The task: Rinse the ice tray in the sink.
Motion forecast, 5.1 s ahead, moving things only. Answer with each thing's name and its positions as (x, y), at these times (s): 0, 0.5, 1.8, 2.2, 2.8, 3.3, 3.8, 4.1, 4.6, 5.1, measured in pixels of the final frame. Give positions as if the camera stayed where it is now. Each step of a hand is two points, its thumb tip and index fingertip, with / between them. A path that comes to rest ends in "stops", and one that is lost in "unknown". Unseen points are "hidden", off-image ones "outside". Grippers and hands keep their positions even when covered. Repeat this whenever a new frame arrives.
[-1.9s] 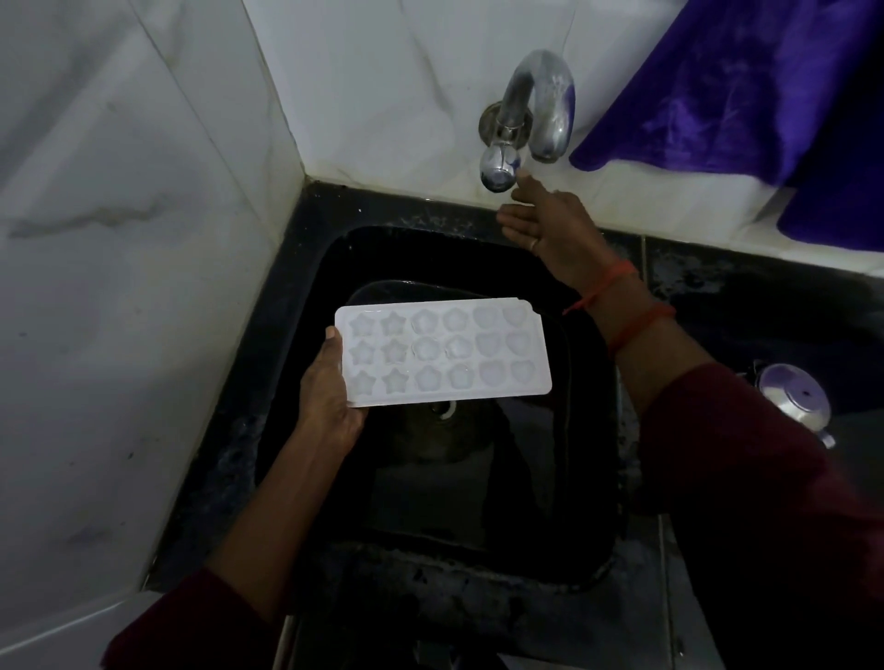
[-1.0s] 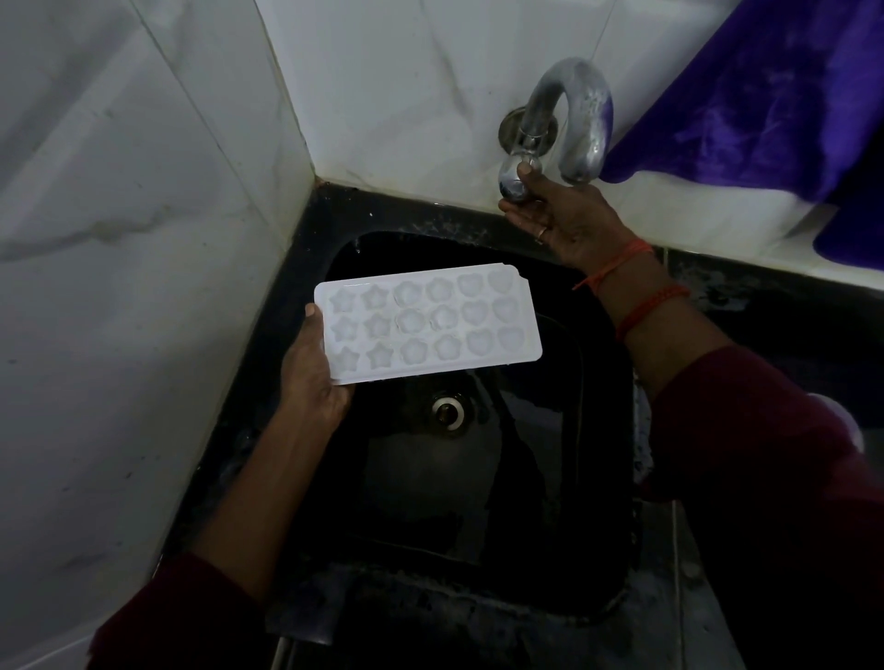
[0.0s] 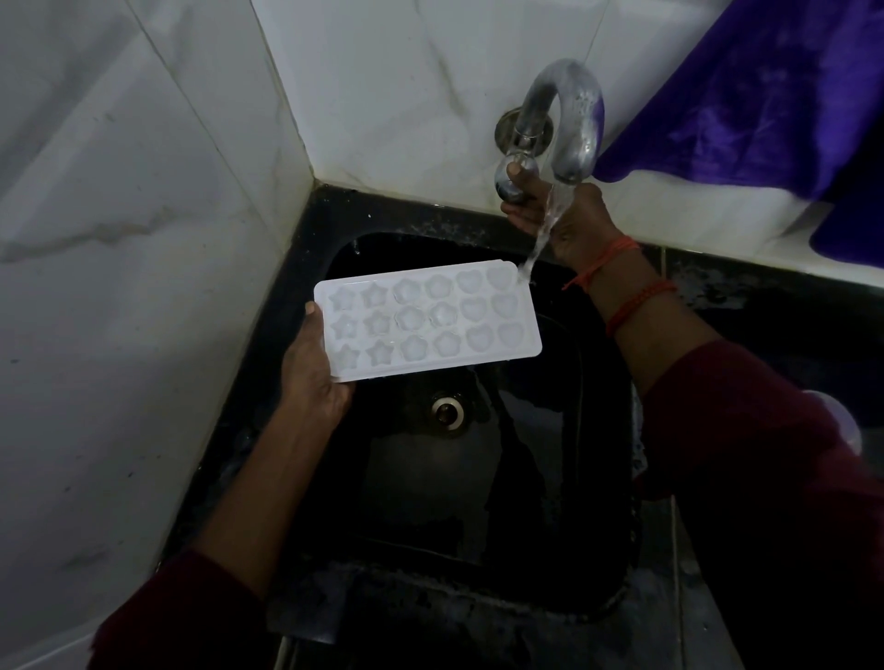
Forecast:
white ice tray: (427, 319) (447, 327) (556, 329) (550, 342) (506, 354) (474, 358) (448, 368) (449, 371) (456, 382) (457, 387)
left hand: (318, 305)/(349, 306) (342, 306)/(375, 308) (464, 296)/(483, 304) (459, 309)/(480, 316) (410, 326)/(434, 334) (375, 334)/(403, 338) (343, 344)/(375, 348) (342, 346)/(376, 349) (353, 354)/(383, 356) (350, 361)/(382, 363)
right hand: (522, 186)/(517, 194) (508, 195)/(516, 193) (516, 179)/(514, 188) (520, 176)/(514, 185) (522, 172)/(501, 188) (520, 216)/(505, 224) (515, 359)/(522, 340) (512, 366)/(527, 349) (515, 378)/(535, 362) (508, 407)/(532, 383)

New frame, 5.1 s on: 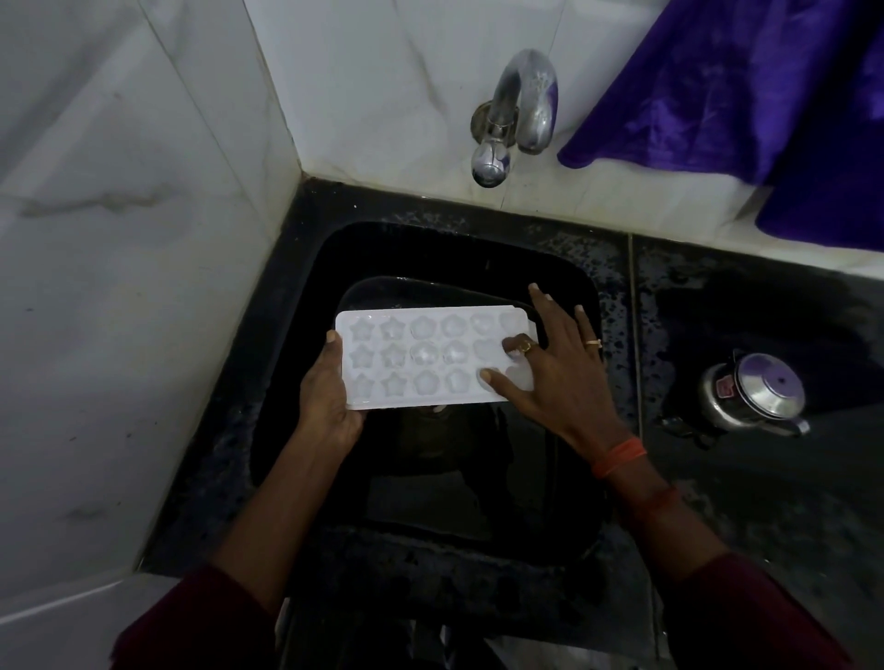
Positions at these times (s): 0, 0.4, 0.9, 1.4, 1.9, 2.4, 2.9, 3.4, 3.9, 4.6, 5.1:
right hand: (486, 370)/(508, 351) (479, 390)/(503, 341) (482, 398)/(515, 336) (481, 402)/(501, 344) (489, 384)/(515, 367) (497, 396)/(527, 380) (492, 403)/(517, 385) (497, 396)/(519, 372) (497, 412)/(498, 388) stops

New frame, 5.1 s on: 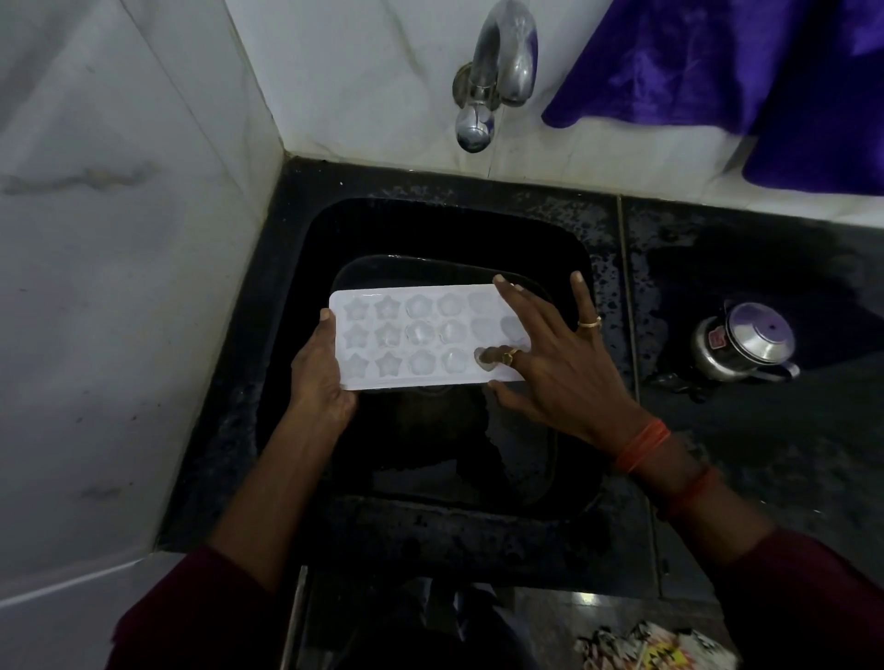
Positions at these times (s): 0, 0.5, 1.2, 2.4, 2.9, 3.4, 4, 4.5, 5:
white ice tray: (437, 336) (436, 340) (438, 339) (444, 340) (438, 342) (443, 345) stops
left hand: (334, 312)/(361, 317) (332, 315)/(359, 320) (335, 312)/(361, 318) (339, 309)/(367, 317) (335, 311)/(361, 318) (338, 310)/(363, 318) (343, 312)/(367, 319) (346, 316)/(372, 325) (345, 319)/(382, 320)
right hand: (494, 376)/(494, 352) (487, 383)/(490, 341) (485, 392)/(487, 333) (485, 398)/(495, 338) (481, 394)/(496, 308) (483, 406)/(499, 315) (485, 410)/(499, 327) (488, 410)/(497, 318) (498, 412)/(491, 313)

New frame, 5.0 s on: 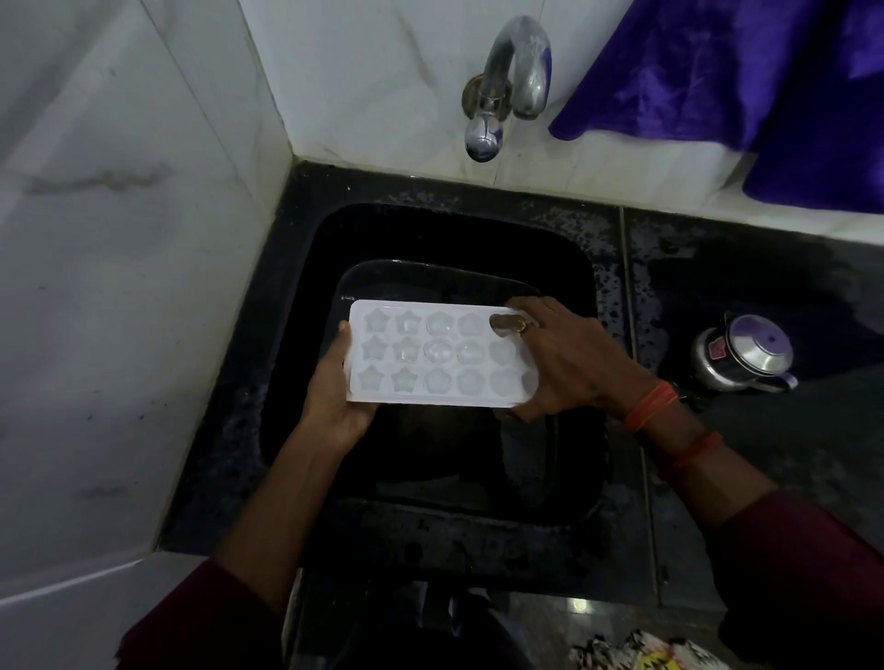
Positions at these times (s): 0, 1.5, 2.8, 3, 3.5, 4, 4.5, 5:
left hand: (353, 323)/(389, 324) (349, 353)/(401, 344) (353, 350)/(400, 342) (353, 346)/(398, 338) (355, 348)/(400, 338) (346, 348)/(390, 341) stops
right hand: (503, 418)/(497, 319) (479, 358)/(478, 344) (476, 359)/(486, 341) (477, 353)/(485, 337) (480, 361)/(482, 331) (472, 371)/(472, 361) (453, 386)/(466, 357) (437, 394)/(469, 362)

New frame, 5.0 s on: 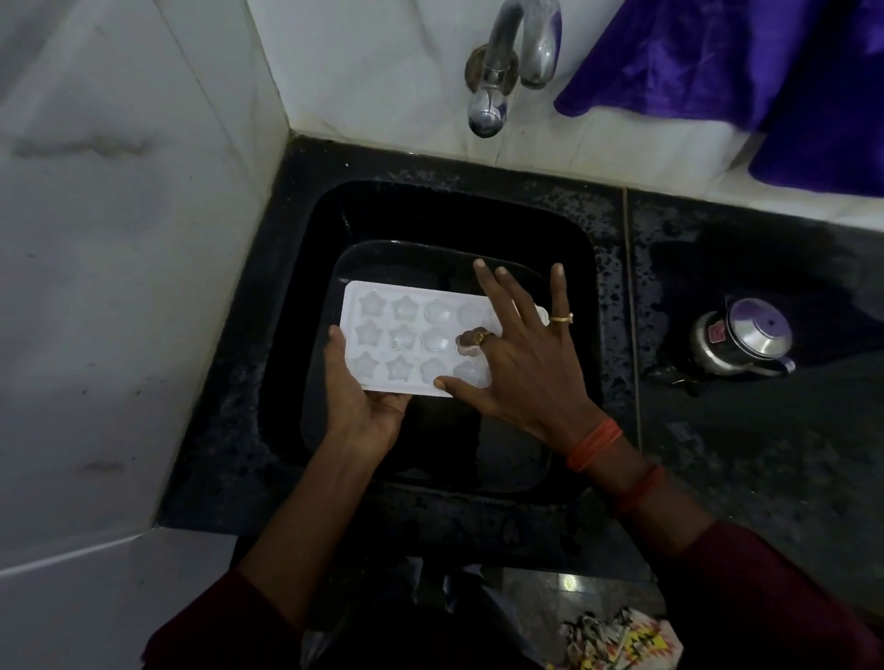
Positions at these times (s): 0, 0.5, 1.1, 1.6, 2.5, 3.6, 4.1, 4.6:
right hand: (437, 373)/(469, 342) (449, 373)/(468, 339) (444, 385)/(470, 369) (449, 386)/(472, 370) (452, 377)/(474, 359) (458, 380)/(459, 358) (459, 377)/(451, 371) (464, 375)/(446, 367)

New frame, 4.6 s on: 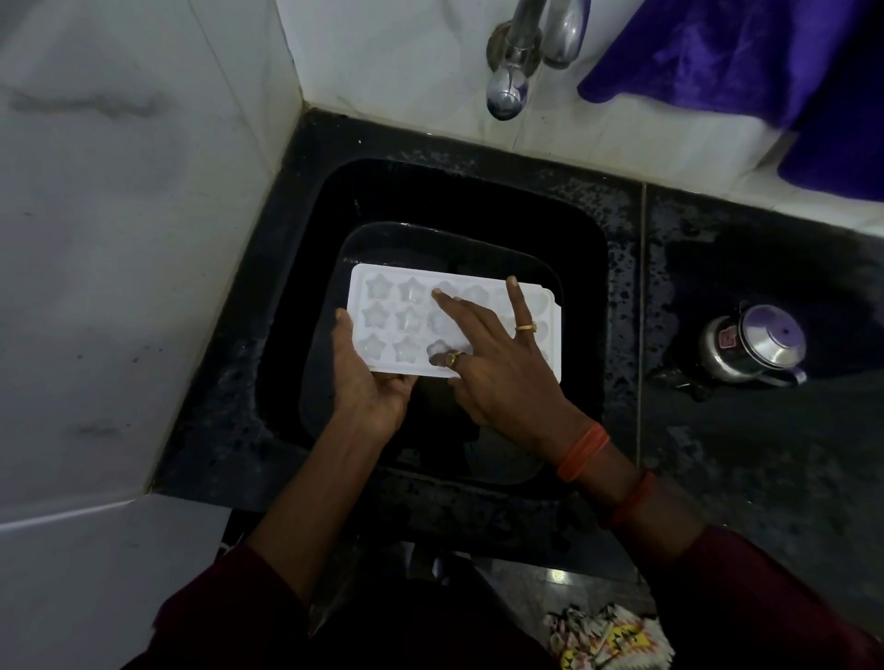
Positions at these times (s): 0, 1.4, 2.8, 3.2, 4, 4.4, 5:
right hand: (464, 364)/(446, 355) (443, 379)/(442, 352) (431, 344)/(444, 338) (430, 331)/(452, 334) (444, 336)/(464, 327) (445, 333)/(451, 304) (423, 331)/(453, 316)

